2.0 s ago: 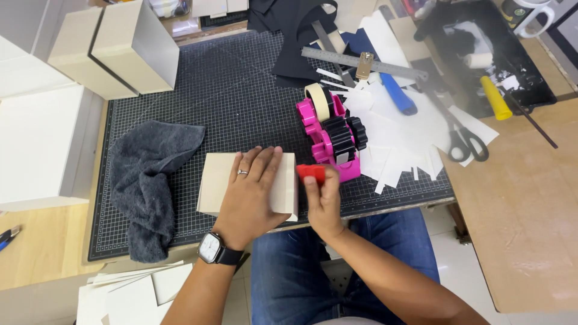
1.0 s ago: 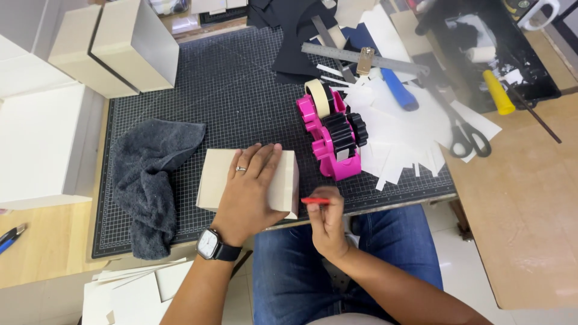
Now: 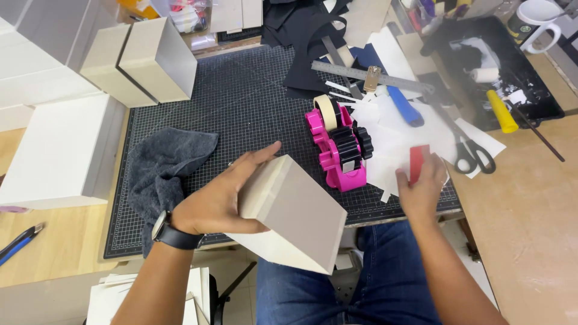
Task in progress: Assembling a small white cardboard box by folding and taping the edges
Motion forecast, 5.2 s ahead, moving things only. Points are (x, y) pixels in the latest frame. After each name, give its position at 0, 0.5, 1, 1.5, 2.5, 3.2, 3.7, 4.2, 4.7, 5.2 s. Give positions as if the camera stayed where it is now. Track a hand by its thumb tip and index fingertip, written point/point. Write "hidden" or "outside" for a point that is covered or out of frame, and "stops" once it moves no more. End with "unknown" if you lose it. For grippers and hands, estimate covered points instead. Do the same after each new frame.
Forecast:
small cream cardboard box: (287, 215) (248, 196) (252, 181) (282, 180) (271, 179) (270, 179) (263, 182) stops
long thin brown glue brush: (537, 134) (537, 134) (537, 134) (537, 134) (575, 93) (562, 94) (478, 166) (365, 207) (373, 214) (372, 200)
left hand: (267, 231)/(279, 149) (262, 169)/(230, 114) (272, 140)/(235, 111) (333, 200)/(326, 185) (312, 160)/(295, 168) (313, 150)/(292, 164) (307, 145)/(297, 157) (309, 145)/(296, 159) (310, 146)/(296, 161) (309, 136)/(304, 163)
right hand: (401, 170)/(425, 149) (287, 260)/(293, 236) (253, 227)/(250, 218) (345, 193)/(343, 177) (573, 90)/(562, 95) (561, 90)/(547, 95) (485, 160)/(472, 160) (380, 213)/(366, 211) (387, 221)/(372, 220) (377, 204)/(364, 201)

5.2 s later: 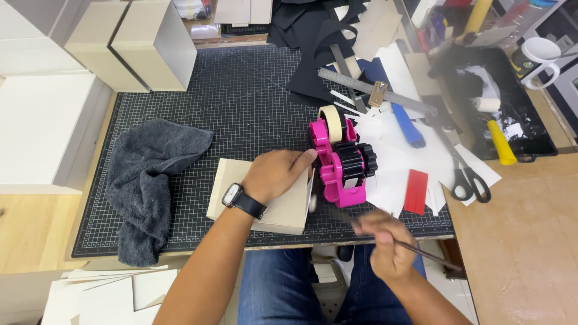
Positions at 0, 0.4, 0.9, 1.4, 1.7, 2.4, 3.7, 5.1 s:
long thin brown glue brush: (388, 238) (392, 248) (398, 242) (388, 246) (390, 201) (399, 167) (394, 175) (391, 211)
right hand: (380, 233)/(366, 227) (388, 245)/(369, 242) (391, 240)/(376, 236) (386, 244)/(369, 240) (392, 200)/(372, 196) (409, 159)/(392, 165) (409, 171)/(385, 171) (399, 209)/(377, 209)

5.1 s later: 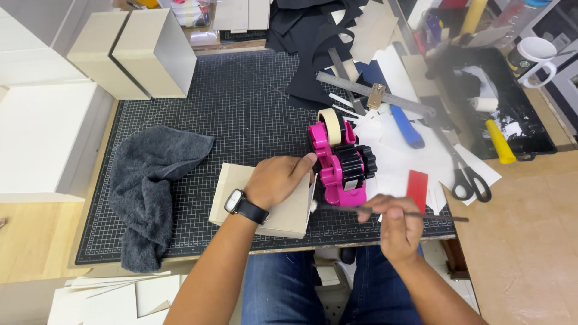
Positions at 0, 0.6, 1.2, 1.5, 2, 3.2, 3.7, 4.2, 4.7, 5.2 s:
small cream cardboard box: (262, 200) (263, 199) (263, 200) (265, 200) (271, 203) (270, 208) (272, 207) (273, 185) stops
long thin brown glue brush: (390, 212) (395, 185) (393, 255) (432, 241) (548, 153) (514, 169) stops
dark gray towel: (151, 187) (151, 187) (151, 187) (151, 187) (151, 187) (151, 187) (151, 187) (151, 187) (151, 174) (163, 209)
left hand: (317, 154)/(307, 183) (316, 154)/(308, 182) (314, 155)/(310, 188) (316, 159)/(310, 186) (333, 178)/(314, 201) (319, 216)/(350, 202) (331, 212)/(354, 200) (331, 179)/(353, 162) (160, 226)/(150, 212) (149, 243)/(147, 242)
right hand: (399, 210)/(377, 210) (404, 185)/(382, 183) (394, 254)/(377, 250) (428, 242)/(415, 244) (539, 140)/(532, 149) (321, 286)/(280, 257) (332, 262)/(317, 245) (325, 210)/(343, 197) (279, 277)/(286, 263) (220, 284)/(188, 259)

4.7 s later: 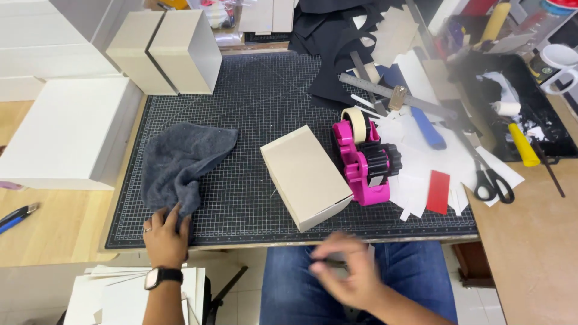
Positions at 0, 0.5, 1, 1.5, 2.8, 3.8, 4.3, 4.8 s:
dark gray towel: (181, 167) (194, 200) (181, 172) (191, 182) stops
left hand: (188, 217)/(179, 204) (183, 230)/(177, 231) (195, 193)/(150, 178) (319, 219)/(314, 189) (345, 177)/(341, 174) stops
right hand: (315, 265)/(324, 251) (247, 275)/(217, 249) (351, 229)/(369, 203) (339, 206)/(334, 184) (338, 194)/(332, 183) (341, 197)/(346, 185) stops

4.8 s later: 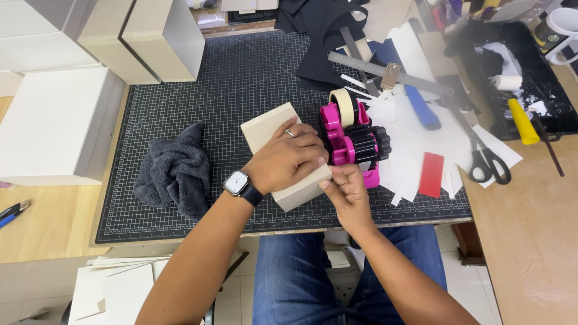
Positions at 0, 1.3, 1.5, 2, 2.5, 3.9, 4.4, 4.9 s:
left hand: (324, 163)/(323, 161) (300, 210)/(297, 171) (299, 201)/(299, 171) (299, 200)/(299, 175) (299, 200)/(299, 176) (296, 203)/(295, 178) stops
right hand: (325, 182)/(330, 170) (326, 182)/(331, 170) (327, 181)/(332, 169) (325, 181)/(330, 169) (324, 183)/(331, 170) (380, 161)/(399, 157) (386, 127)/(377, 125) (373, 111)/(380, 122)

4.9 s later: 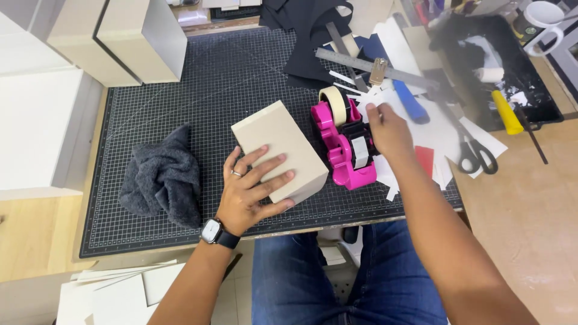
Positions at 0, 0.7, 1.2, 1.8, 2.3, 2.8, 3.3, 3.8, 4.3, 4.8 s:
small piece of masking tape: (359, 150) (359, 145) (292, 197) (288, 193) (289, 194) (290, 196) (292, 200) hidden hidden hidden
left hand: (295, 202)/(293, 175) (294, 205)/(292, 176) (275, 187)/(290, 173) (274, 185)/(291, 175) (281, 188)/(291, 176) (296, 182)/(294, 175) (295, 192)/(296, 175) (295, 194)/(293, 174) (302, 195)/(295, 174) (295, 192)/(297, 178)
right hand: (367, 106)/(373, 117) (364, 144)/(368, 142) (312, 218)/(297, 206) (304, 215)/(289, 202) (304, 216)/(290, 203) (304, 216)/(291, 202) (300, 219)/(292, 203) (312, 223)/(310, 198) (392, 129)/(384, 120) (365, 117)/(361, 123)

